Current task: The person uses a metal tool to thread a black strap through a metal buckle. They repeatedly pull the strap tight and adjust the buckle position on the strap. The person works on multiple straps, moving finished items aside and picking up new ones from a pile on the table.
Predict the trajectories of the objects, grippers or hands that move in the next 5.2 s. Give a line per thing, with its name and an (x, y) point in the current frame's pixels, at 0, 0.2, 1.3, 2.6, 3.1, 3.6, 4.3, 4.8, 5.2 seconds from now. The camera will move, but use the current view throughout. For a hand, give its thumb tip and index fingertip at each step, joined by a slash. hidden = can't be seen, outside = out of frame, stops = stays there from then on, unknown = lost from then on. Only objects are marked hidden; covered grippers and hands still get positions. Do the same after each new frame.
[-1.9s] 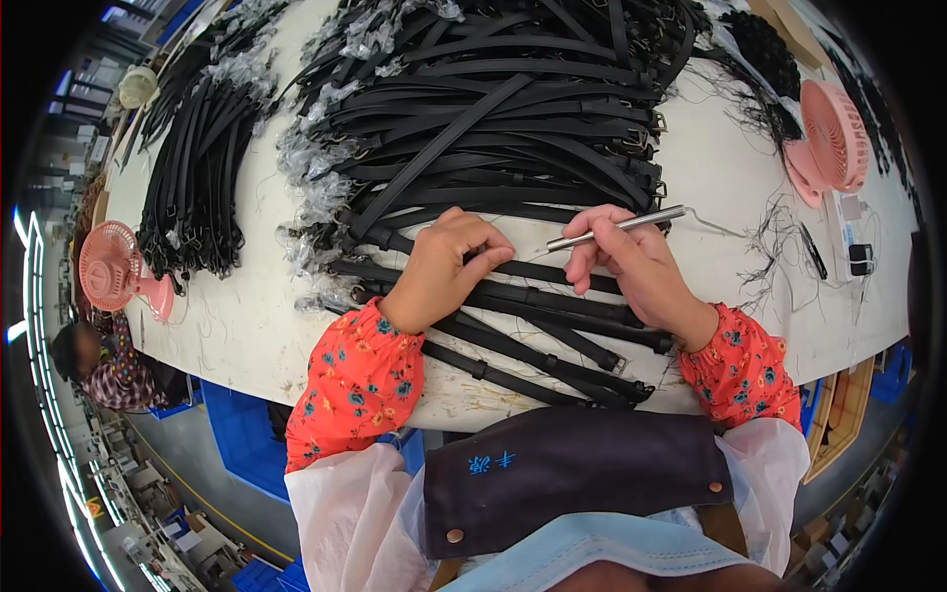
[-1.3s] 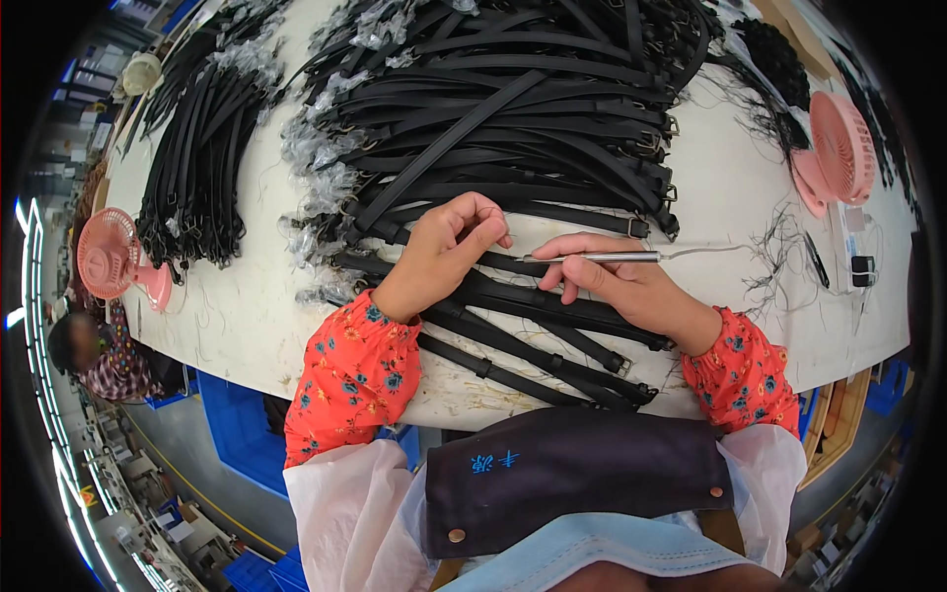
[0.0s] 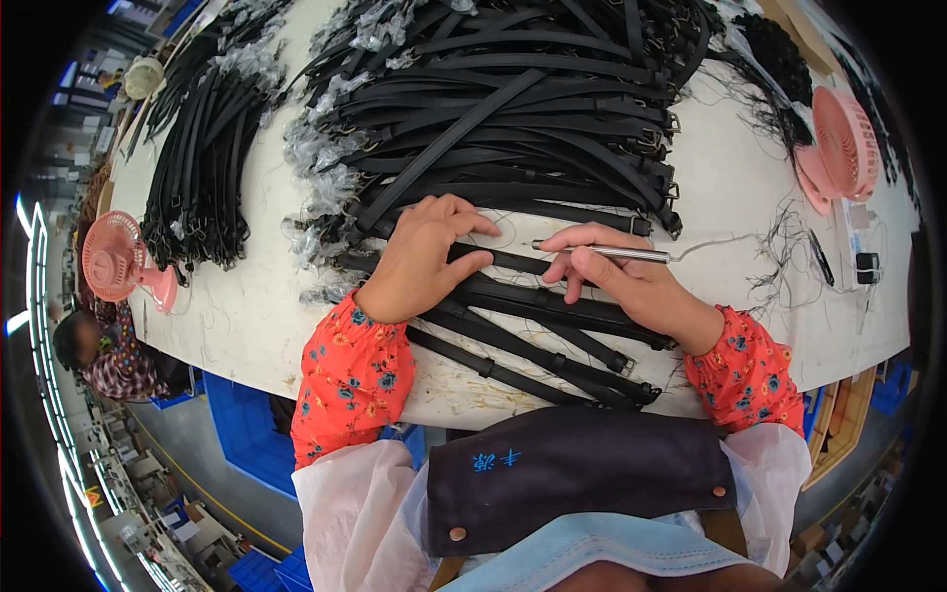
corded metal pen tool: (604, 250) (609, 248) (582, 273) (585, 291) (585, 281) (684, 294) (696, 285) (706, 245) (705, 276)
black buckled strap: (515, 262) (514, 264) (513, 267) (511, 289) (499, 274) (556, 264) (529, 324) (517, 313) (517, 313)
black buckled strap: (525, 155) (525, 155) (525, 155) (525, 155) (525, 155) (525, 155) (525, 155) (492, 177) (499, 190)
left hand: (483, 250)/(488, 232) (483, 256)/(487, 248) (473, 266)/(478, 246) (460, 197)/(456, 205) (306, 159)/(310, 157) (435, 207)/(446, 182) (502, 294)/(505, 277) (596, 202)/(619, 173) (538, 212)/(554, 200)
right hand: (578, 253)/(547, 250) (581, 245)/(548, 247) (568, 276)/(551, 265) (568, 293)/(553, 283) (570, 286)/(555, 272) (663, 296)/(662, 280) (662, 291)/(670, 272) (669, 248)/(682, 230) (662, 281)/(678, 273)

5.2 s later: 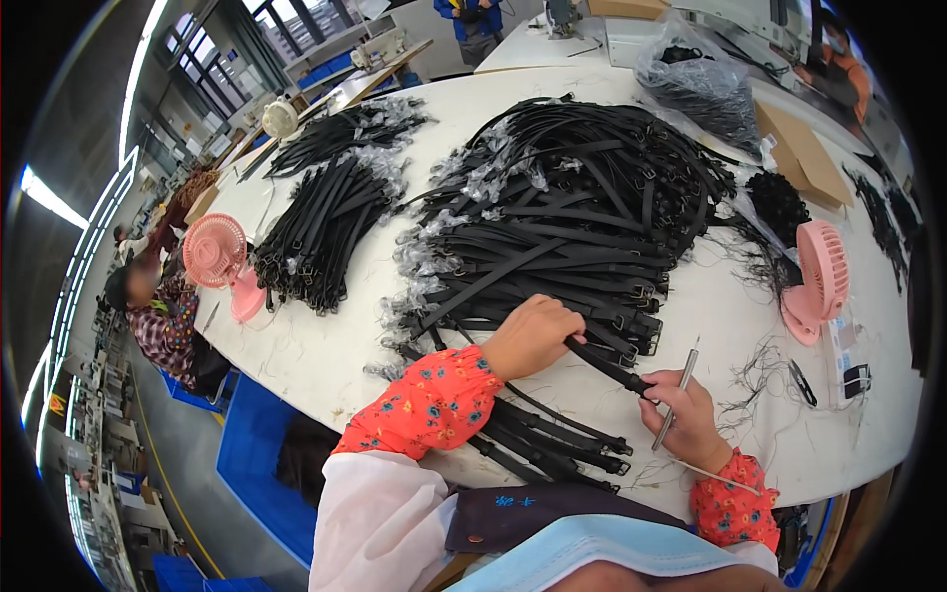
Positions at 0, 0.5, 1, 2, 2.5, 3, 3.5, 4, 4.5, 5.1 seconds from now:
corded metal pen tool: (676, 397) (692, 381) (666, 392) (652, 402) (676, 390) (678, 387) (681, 386) hidden hidden hidden
black buckled strap: (540, 326) (535, 269) (508, 321) (530, 366) (532, 366) (532, 368) (533, 368) (529, 371) stops
left hand: (562, 343)/(574, 335) (544, 239)/(541, 237) (502, 330)/(508, 288) (555, 365)/(559, 358) (601, 412)/(613, 390) (602, 394)/(607, 384) (594, 402)/(604, 397) (606, 392)/(610, 386) stops
right hand: (644, 402)/(652, 391) (658, 386)/(668, 370) (638, 401)/(643, 385) (632, 411)/(634, 400) (654, 394)/(654, 365) (660, 382)/(642, 391) (663, 381)/(643, 386) unknown

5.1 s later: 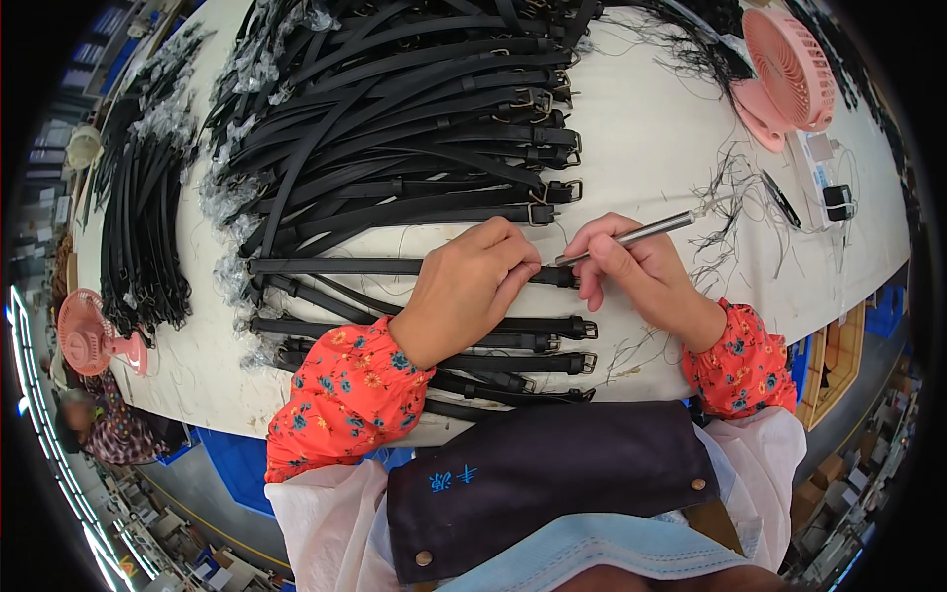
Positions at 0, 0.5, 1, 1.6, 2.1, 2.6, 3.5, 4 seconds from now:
corded metal pen tool: hidden (622, 242) (630, 239) (640, 234) (633, 243) (626, 240) hidden hidden

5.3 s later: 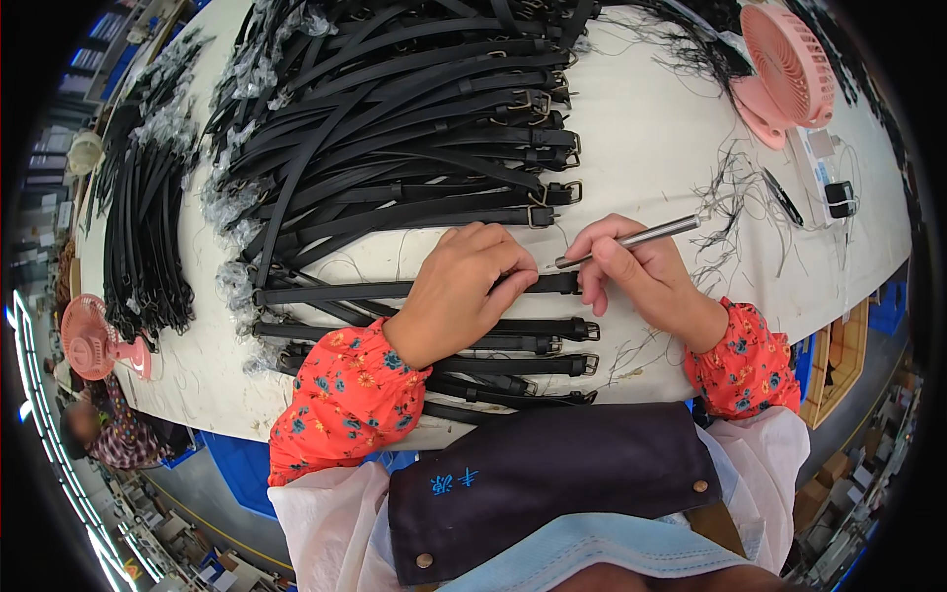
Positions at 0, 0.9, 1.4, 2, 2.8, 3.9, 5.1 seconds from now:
corded metal pen tool: (627, 241) (637, 242) (642, 242) (584, 277) (674, 218) (603, 260) (626, 242)
black buckled strap: (411, 290) (410, 291) (426, 333) hidden hidden hidden hidden
black buckled strap: (407, 222) (407, 222) (407, 222) (412, 261) (446, 209) (386, 270) (409, 279)
left hand: (526, 279)/(526, 269) (525, 262)/(519, 260) (515, 309)/(528, 288) (520, 291)/(520, 266) (253, 241)/(241, 198) (531, 275)/(532, 260) (511, 287)/(519, 274)

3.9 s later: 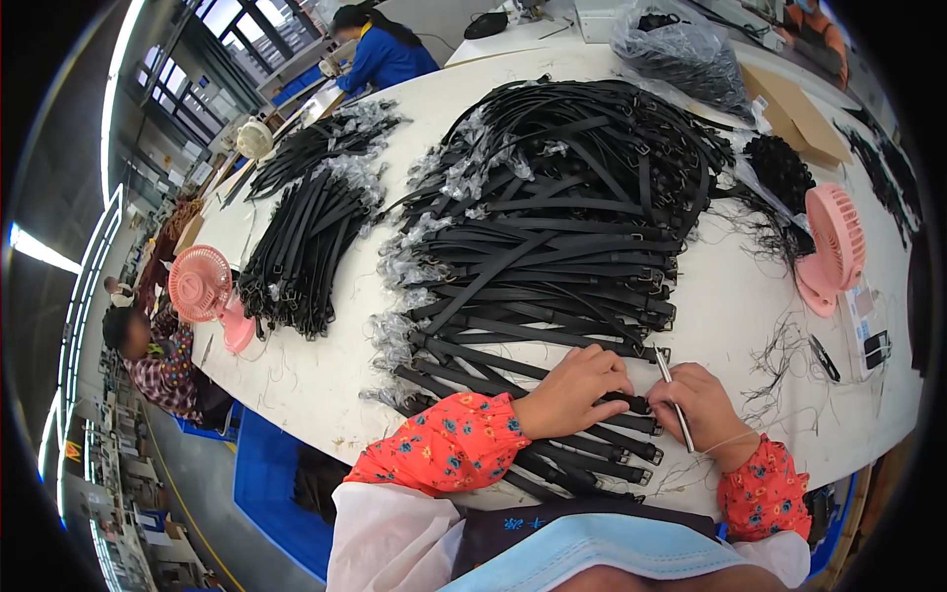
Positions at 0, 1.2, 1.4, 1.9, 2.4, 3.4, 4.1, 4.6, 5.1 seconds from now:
corded metal pen tool: (675, 400) (693, 383) (691, 383) (687, 386) (683, 386) (685, 383) (686, 384) (686, 384) (702, 377)
black buckled strap: (518, 369) (537, 378) (537, 379) (536, 379) (536, 379) (534, 379) stops
right hand: (657, 407)/(656, 399) (672, 382)/(653, 390) (671, 383)/(650, 392) (664, 385)/(645, 397) stops

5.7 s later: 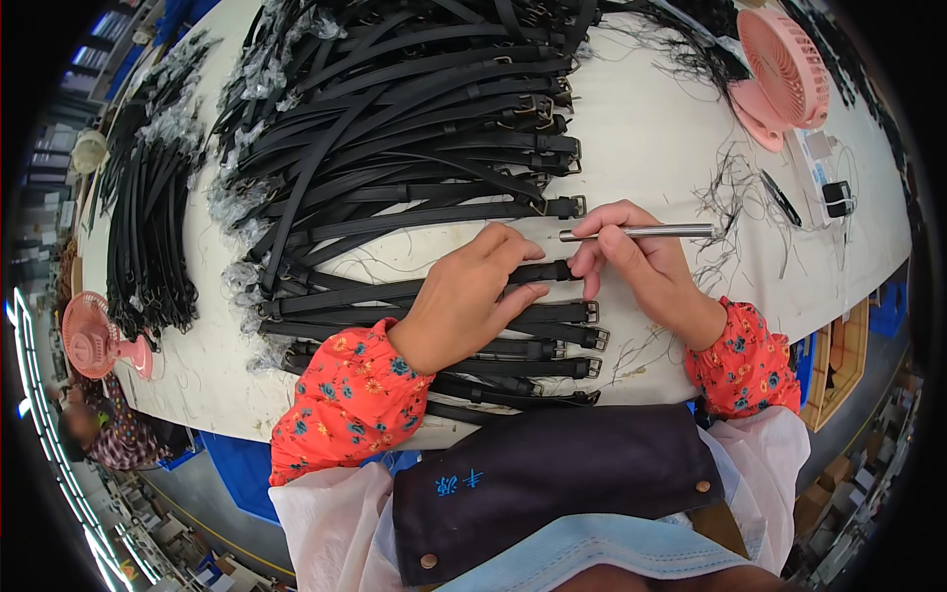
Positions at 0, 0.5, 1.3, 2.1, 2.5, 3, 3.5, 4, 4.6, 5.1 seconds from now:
corded metal pen tool: (638, 232) (634, 240) (612, 256) (627, 242) (616, 251) (616, 250) (616, 250) (614, 232) (615, 256) (623, 243)
black buckled strap: (414, 289) (413, 298) (411, 299) (412, 301) (413, 302) (413, 301) (413, 302) (422, 368) hidden hidden
black buckled strap: (422, 216) (422, 216) (422, 216) (422, 216) (422, 216) (422, 216) (422, 216) (425, 216) (418, 251) (416, 254)
left hand: (535, 291)/(538, 256) (535, 279)/(530, 275) (533, 282)/(527, 280) (528, 284)/(527, 278) (526, 282)/(525, 275) (532, 283)/(526, 278) (522, 262)/(522, 265) (515, 376)/(528, 368) (516, 279)/(522, 266) (520, 265)/(521, 259)
right hand: (605, 232)/(576, 233) (604, 240)/(577, 257) (578, 265)/(561, 281) (596, 247)/(576, 271) (580, 261)/(565, 281) (581, 259)/(564, 280) (580, 258)/(562, 279) (588, 230)/(583, 210) (580, 265)/(573, 237) (587, 247)/(565, 262)

